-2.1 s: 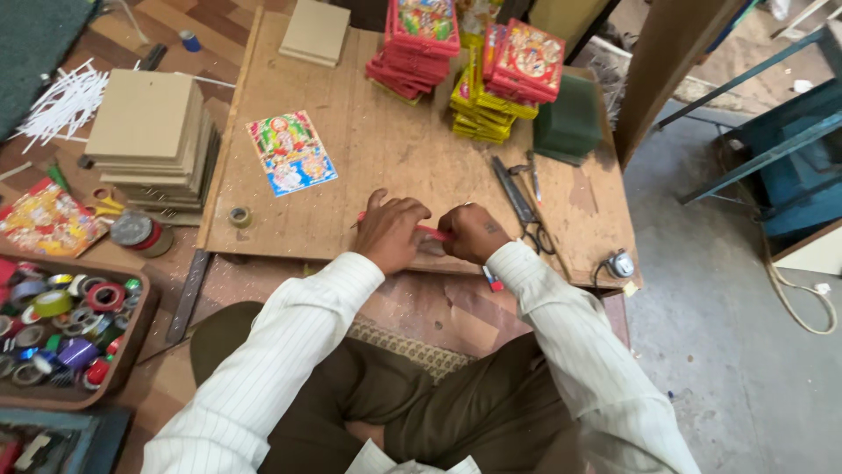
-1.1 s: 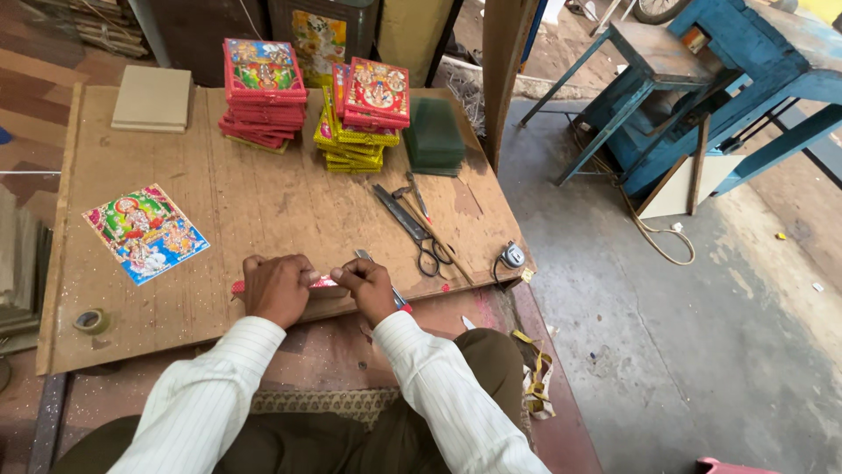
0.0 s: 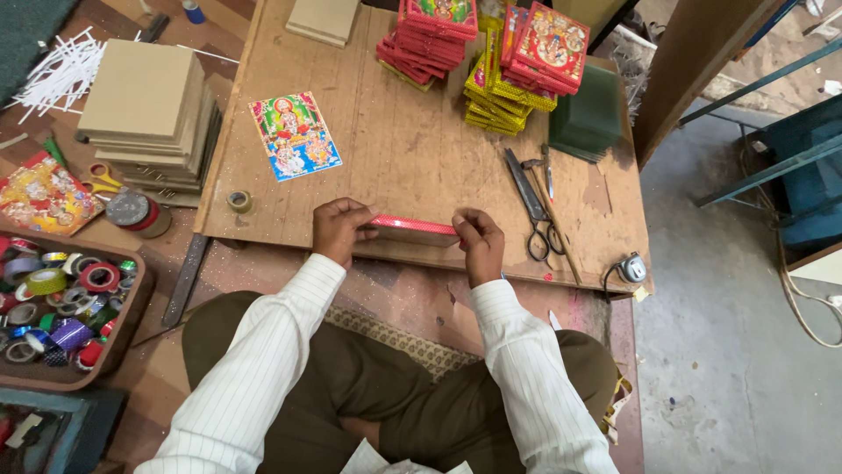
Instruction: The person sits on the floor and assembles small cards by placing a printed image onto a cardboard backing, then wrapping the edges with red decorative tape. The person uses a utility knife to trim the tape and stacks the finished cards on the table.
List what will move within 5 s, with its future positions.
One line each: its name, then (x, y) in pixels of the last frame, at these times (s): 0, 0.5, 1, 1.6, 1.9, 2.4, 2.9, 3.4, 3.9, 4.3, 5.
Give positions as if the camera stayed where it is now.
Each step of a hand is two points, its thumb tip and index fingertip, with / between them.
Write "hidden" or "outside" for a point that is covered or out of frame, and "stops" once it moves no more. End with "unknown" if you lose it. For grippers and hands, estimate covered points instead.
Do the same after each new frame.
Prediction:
red-edged picture card: (412, 232) (391, 230) (399, 235) (381, 231) (416, 237) (383, 231) (381, 231) (380, 227) (406, 231) (375, 225) (419, 249)
left hand: (374, 205)/(370, 212) (375, 205)/(371, 210) (384, 229)/(394, 210) (362, 217)/(369, 207) (385, 231)/(409, 211) (455, 241)/(456, 229) (454, 236)/(458, 228) (445, 229)/(447, 223) (361, 221)/(359, 211) (480, 226)/(470, 210) (483, 231)/(486, 216)
right hand: (457, 214)/(460, 214) (407, 230)/(400, 216) (404, 235)/(398, 218) (408, 228)/(404, 211) (490, 225)/(481, 221) (485, 227)/(488, 222) (472, 226)/(476, 223) (471, 219)/(504, 220) (464, 214)/(500, 211) (468, 218)/(521, 211) (466, 225)/(514, 214)

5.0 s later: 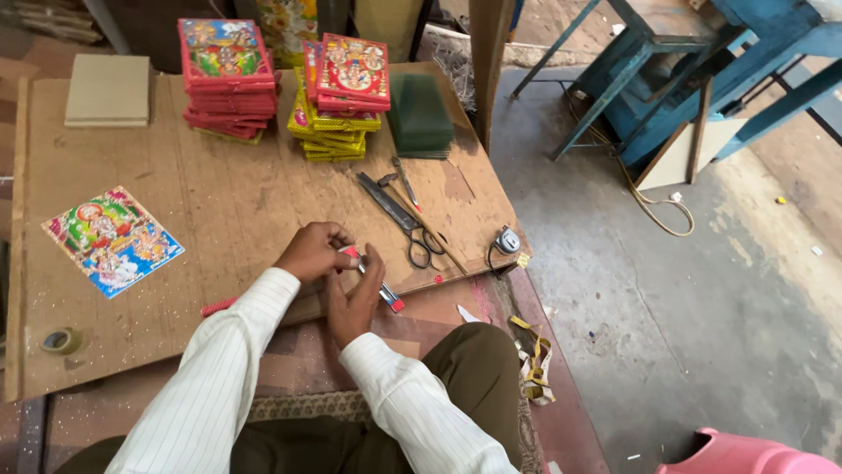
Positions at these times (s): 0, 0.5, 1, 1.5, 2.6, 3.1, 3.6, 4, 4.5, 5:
red-edged picture card: (296, 305) (303, 289) (308, 286) (237, 304) (237, 305) (234, 306) (236, 306) (281, 293) (266, 295) (270, 298)
small red tape roll: (349, 254) (360, 254) (357, 254) (353, 258) (353, 255) (355, 247) (369, 250) (380, 253) stops
utility knife: (382, 288) (356, 270) (372, 280) (343, 290) (371, 274) (373, 347) stops
left hand: (357, 262)/(355, 245) (356, 244)/(344, 243) (361, 246)/(349, 249) (361, 248)/(353, 249) (358, 244)/(351, 247) (352, 232)/(346, 237) (326, 271)/(315, 249) (266, 271)/(272, 259) (242, 264)/(261, 257) (244, 274)/(252, 266)
right hand: (332, 265)/(374, 237) (357, 273)/(368, 263) (373, 294)/(388, 259) (353, 304)/(345, 269) (361, 279)/(368, 248) (358, 248)/(361, 230) (350, 272)/(361, 239) (304, 301)/(299, 279) (294, 303)/(289, 282) (293, 304)/(287, 282)

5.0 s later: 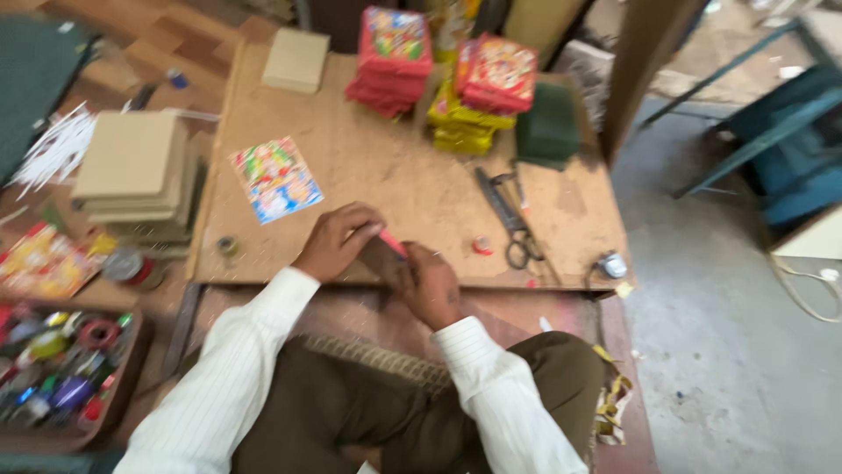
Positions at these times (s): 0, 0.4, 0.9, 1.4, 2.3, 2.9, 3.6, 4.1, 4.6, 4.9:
red-edged picture card: (385, 257) (392, 258) (424, 316) (422, 334) (476, 325) (502, 335) (405, 266) (403, 264) (420, 260) (425, 258)
left hand: (371, 230)/(378, 225) (382, 222)/(391, 212) (406, 244)/(407, 243) (407, 262)/(409, 261) (411, 344)/(422, 342) (431, 343)/(440, 340) (377, 283)/(382, 278) (361, 275)/(368, 277) (375, 274)/(380, 271) (382, 271)/(385, 267)
right hand: (402, 267)/(403, 247) (410, 256)/(410, 241) (455, 254)/(446, 253) (454, 269)/(442, 271) (536, 268)/(520, 265) (581, 291)/(559, 283) (482, 248)/(468, 241) (465, 236)/(453, 235) (474, 229)/(459, 228) (481, 228)/(467, 228)

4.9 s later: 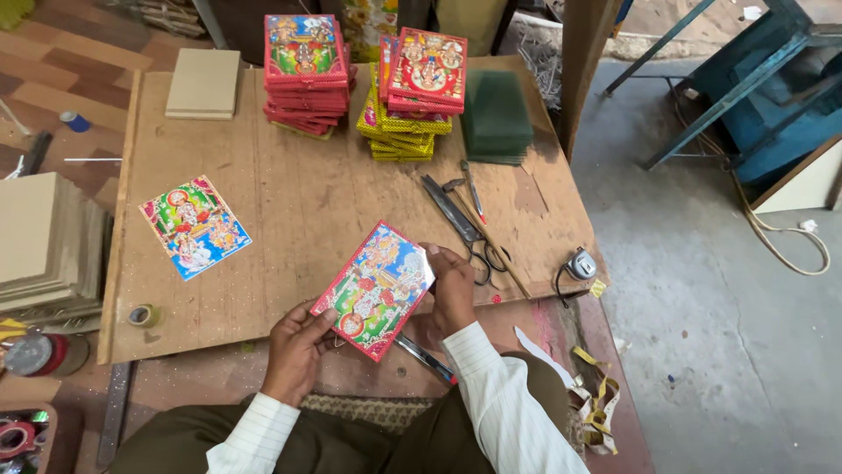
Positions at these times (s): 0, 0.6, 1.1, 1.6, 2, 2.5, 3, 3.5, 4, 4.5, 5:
red-edged picture card: (375, 290) (365, 238) (511, 213) (538, 214) stops
cardboard backing: (24, 226) (24, 226) (24, 226) (24, 226) (24, 226) (24, 226) (4, 213) (53, 195) (329, 291) (354, 296) (346, 306)
clear plastic sheet: hidden hidden hidden hidden hidden hidden hidden (490, 223) (476, 236) (390, 292) (407, 282)
left hand: (328, 312)/(333, 305) (324, 277)/(330, 273) (298, 301)/(299, 290) (246, 298)/(247, 294) (255, 298)/(254, 290) (232, 279)/(223, 270) (80, 233)/outside (117, 247)/(20, 214) (354, 333)/(307, 304) (332, 344)/(316, 326) (208, 234)/(156, 211)
right hand: (432, 247)/(418, 247) (395, 266)/(389, 261) (542, 218)/(541, 216) (577, 220)/(584, 219) (506, 148)/(536, 133) (488, 144)/(497, 120) (565, 131)/(563, 118) (542, 251)/(531, 241) (498, 267)/(487, 250) (418, 310)/(415, 285) (442, 288)/(438, 268)

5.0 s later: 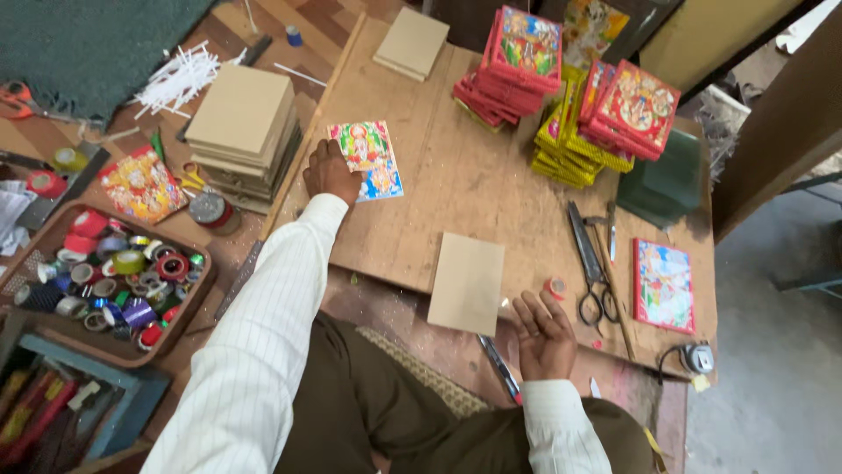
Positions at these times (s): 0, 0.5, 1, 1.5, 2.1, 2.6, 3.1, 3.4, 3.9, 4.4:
printed deity picture: (368, 161) (367, 163) (342, 51) (460, 251) (462, 282) (466, 284) stops
clear plastic sheet: (510, 292) (504, 287) (510, 286) (548, 279) (476, 292) (467, 287) stops
left hand: (369, 176)/(339, 139) (354, 173)/(347, 121) (336, 84)/(329, 80) (443, 211)/(442, 202) (426, 255)/(421, 233) (438, 264)/(441, 245) (441, 271)/(441, 247) (435, 334)/(432, 293) stops
right hand: (545, 313)/(544, 293) (542, 315)/(539, 292) (542, 315)/(539, 291) (582, 321)/(580, 296) (520, 323)/(520, 300) (489, 325)/(509, 306) (474, 343)/(500, 313) (477, 344)/(498, 334) (483, 338)/(509, 309) (514, 266)/(501, 245)

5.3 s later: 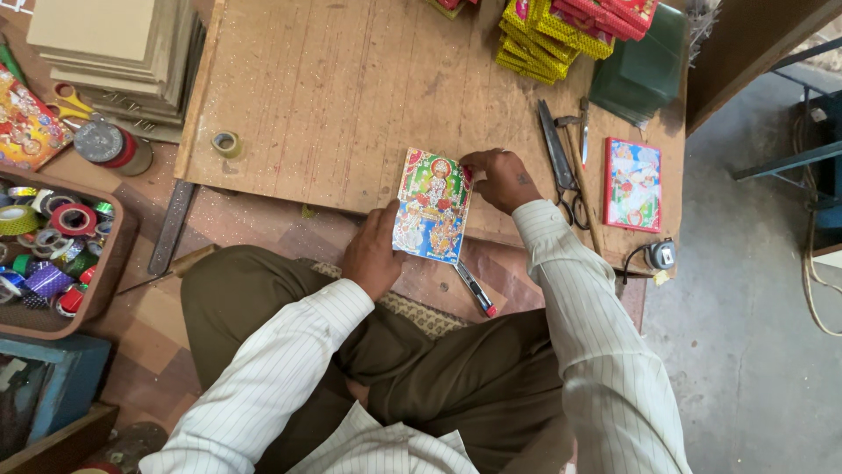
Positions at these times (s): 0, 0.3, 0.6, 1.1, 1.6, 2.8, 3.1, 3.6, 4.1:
left hand: (404, 252)/(395, 202) (405, 253)/(394, 203) (406, 254)/(397, 202) (389, 176)/(395, 164) (402, 173)/(403, 155) (408, 165)/(405, 148) (406, 165)/(402, 147) (402, 165)/(397, 147) (396, 163)/(392, 147)
right hand: (473, 187)/(462, 162) (475, 194)/(460, 159) (476, 191)/(460, 159) (462, 221)/(475, 197) (470, 212)/(473, 195) (448, 258)/(458, 216) (452, 253)/(456, 217) (459, 247)/(456, 218) (457, 246)/(453, 216)

